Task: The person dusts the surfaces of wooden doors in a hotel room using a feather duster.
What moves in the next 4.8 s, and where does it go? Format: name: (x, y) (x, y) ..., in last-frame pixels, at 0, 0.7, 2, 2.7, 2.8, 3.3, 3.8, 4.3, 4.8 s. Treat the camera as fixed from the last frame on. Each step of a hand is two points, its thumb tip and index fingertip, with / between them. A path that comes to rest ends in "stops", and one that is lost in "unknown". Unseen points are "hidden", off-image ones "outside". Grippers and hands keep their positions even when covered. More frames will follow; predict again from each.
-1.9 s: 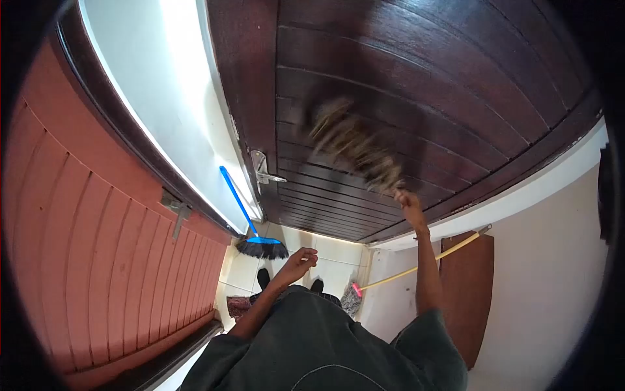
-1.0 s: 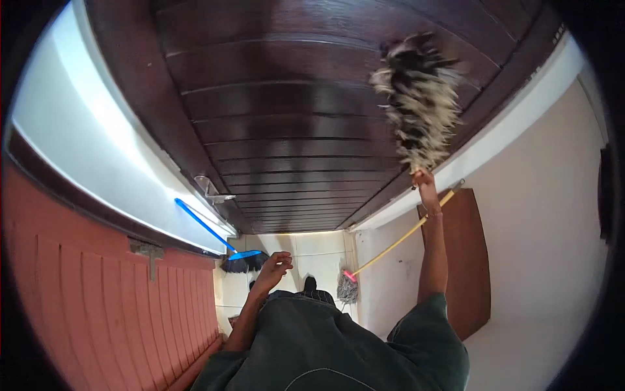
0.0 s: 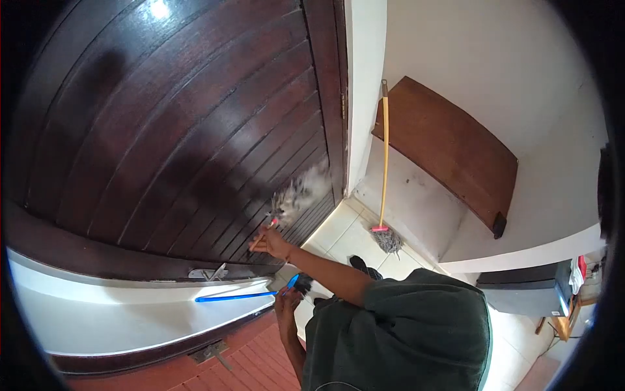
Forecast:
feather duster: (298, 195) (301, 138) (308, 83) (334, 157) (324, 171) (305, 115) (267, 237) (250, 243) (275, 238)
left hand: (288, 292)/(287, 286) (293, 287)/(292, 282) (309, 269)/(309, 265) (313, 264)/(312, 260) (311, 265)/(310, 260) (305, 274)/(304, 269) (293, 286)/(290, 281) (283, 298)/(282, 293) (279, 308)/(277, 303)
right hand: (256, 225)/(256, 230) (261, 200)/(263, 210) (292, 163)/(292, 176) (301, 183)/(298, 192) (300, 187)/(297, 193) (286, 200)/(286, 201) (309, 208)/(305, 204) (288, 212)/(287, 210) (291, 209)/(292, 206)

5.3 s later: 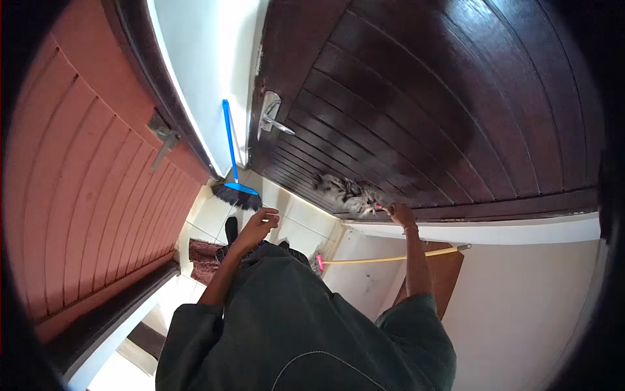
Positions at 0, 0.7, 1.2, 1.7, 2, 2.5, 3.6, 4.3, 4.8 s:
feather duster: (348, 195) (361, 196) (376, 209) (380, 201) (388, 165) (457, 154) (458, 209) (455, 209) (440, 226)
left hand: (276, 220)/(276, 213) (284, 220)/(284, 211) (286, 219)/(285, 212) (290, 219)/(290, 214) (287, 215)/(288, 212) (297, 223)/(296, 219) (296, 218)/(294, 214) (301, 228)/(299, 222) (314, 236)/(311, 230)
right hand: (387, 206)/(390, 209) (397, 210)/(399, 211) (409, 222)/(412, 218) (420, 229)/(420, 230) (426, 227)/(422, 228) (392, 168)/(392, 163) (410, 191)/(395, 183) (405, 201)/(390, 194) (400, 209)/(388, 201)

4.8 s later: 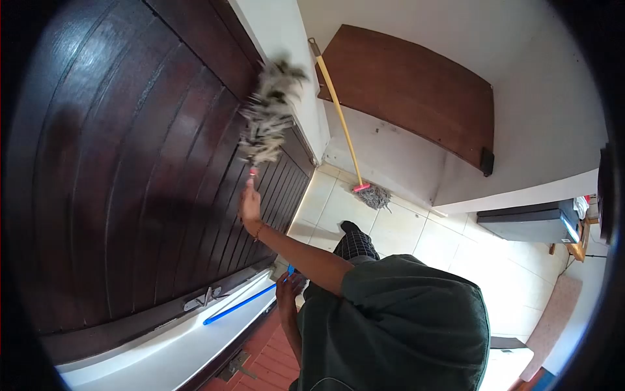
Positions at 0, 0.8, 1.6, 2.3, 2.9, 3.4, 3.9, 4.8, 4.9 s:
feather duster: (270, 114) (282, 158) (283, 115) (213, 71) (312, 158) (259, 97) (295, 127) (281, 168) (282, 180)
left hand: (288, 278)/(287, 272) (291, 276)/(289, 271) (290, 280)/(289, 274) (291, 282)/(290, 276) (287, 281)/(286, 275) (288, 277)/(287, 273) (285, 283)/(284, 277) (301, 254)/(300, 251) (302, 249)/(301, 247)
right hand: (252, 182)/(245, 199) (266, 191)/(258, 206) (267, 188)/(259, 201) (262, 152)/(261, 168) (335, 196)/(342, 212) (290, 168)/(292, 180) (319, 189)/(322, 200) (337, 198)/(337, 198) (335, 198)/(341, 198)

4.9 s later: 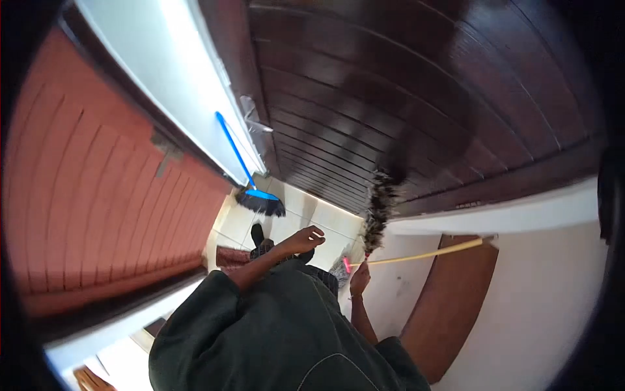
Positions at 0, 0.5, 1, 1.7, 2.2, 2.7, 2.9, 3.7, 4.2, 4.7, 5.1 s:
feather duster: (379, 210) (277, 176) (264, 160) (265, 163) (269, 170) (318, 202) (290, 188) (344, 209) (335, 205) (361, 216) (341, 206)
left hand: (323, 240)/(321, 235) (276, 234)/(276, 232) (230, 238)/(234, 236) (245, 247)/(248, 246) (280, 262)/(283, 262) (282, 281)/(286, 283) (282, 278)/(286, 280) (275, 279)/(280, 279) (270, 281)/(274, 283) stops
right hand: (364, 263)/(359, 266) (325, 208)/(328, 207) (303, 172)/(308, 172) (299, 168)/(300, 165) (293, 174)/(291, 171) (324, 198)/(325, 198) (310, 194)/(307, 192) (346, 202)/(341, 198) (357, 212)/(355, 210) (373, 218)/(372, 215) (354, 211)/(355, 209)

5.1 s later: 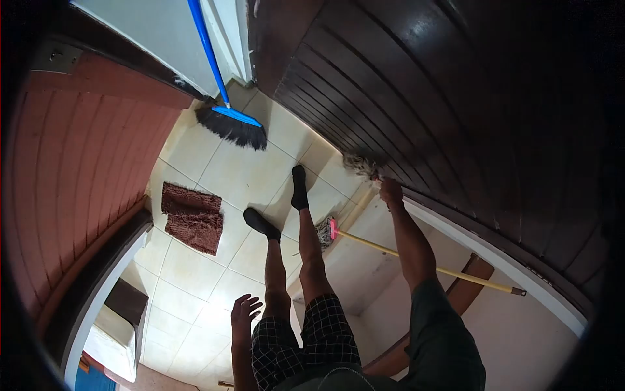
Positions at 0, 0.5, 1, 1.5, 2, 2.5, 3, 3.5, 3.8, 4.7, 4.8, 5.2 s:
feather duster: (361, 166) (302, 115) (294, 109) (333, 101) (288, 110) (322, 88) (401, 96) (460, 130) (436, 208) (405, 236) (410, 247) hidden
dark brown wooden door: (449, 103) (449, 103) (449, 103) (449, 103) (449, 103) (449, 103) (449, 103) (449, 103) (449, 103) (449, 103) hidden (534, 8)
left hand: (245, 301)/(249, 296) (240, 301)/(244, 296) (243, 297)/(248, 292) (246, 295)/(250, 290) (237, 301)/(241, 296) (244, 301)/(248, 295) (232, 321)/(235, 309) (234, 347)/(236, 328) (253, 337)/(253, 305) unknown
right hand: (378, 182)/(379, 178) (347, 150)/(350, 152) (340, 142)/(344, 143) (381, 179)/(380, 176) (325, 138)/(328, 142) (387, 156)/(389, 156) (454, 208)/(452, 205) (497, 243)/(490, 240) (462, 232)/(463, 238) (394, 265)/(376, 271) (391, 271)/(370, 270) (540, 355)/(544, 338)

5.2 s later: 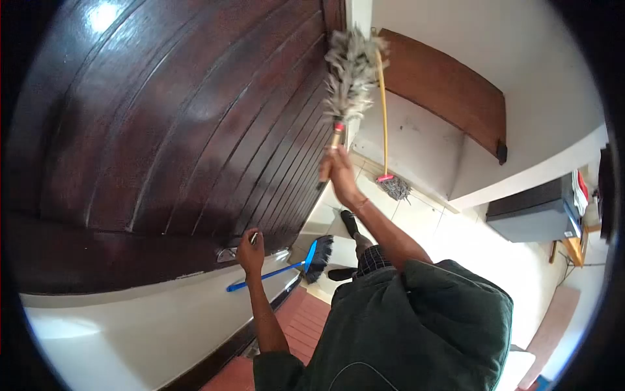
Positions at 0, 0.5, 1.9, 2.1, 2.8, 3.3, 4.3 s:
feather duster: (350, 78) (318, 170) outside outside outside hidden hidden
dark brown wooden door: (190, 142) (198, 119) (167, 89) (158, 88) (155, 74) (139, 76) (142, 71)
right hand: (333, 150)/(326, 151) (286, 209)/(287, 212) (275, 83)/(271, 96) (279, 70)/(283, 81) (306, 17)/(307, 30) outside outside

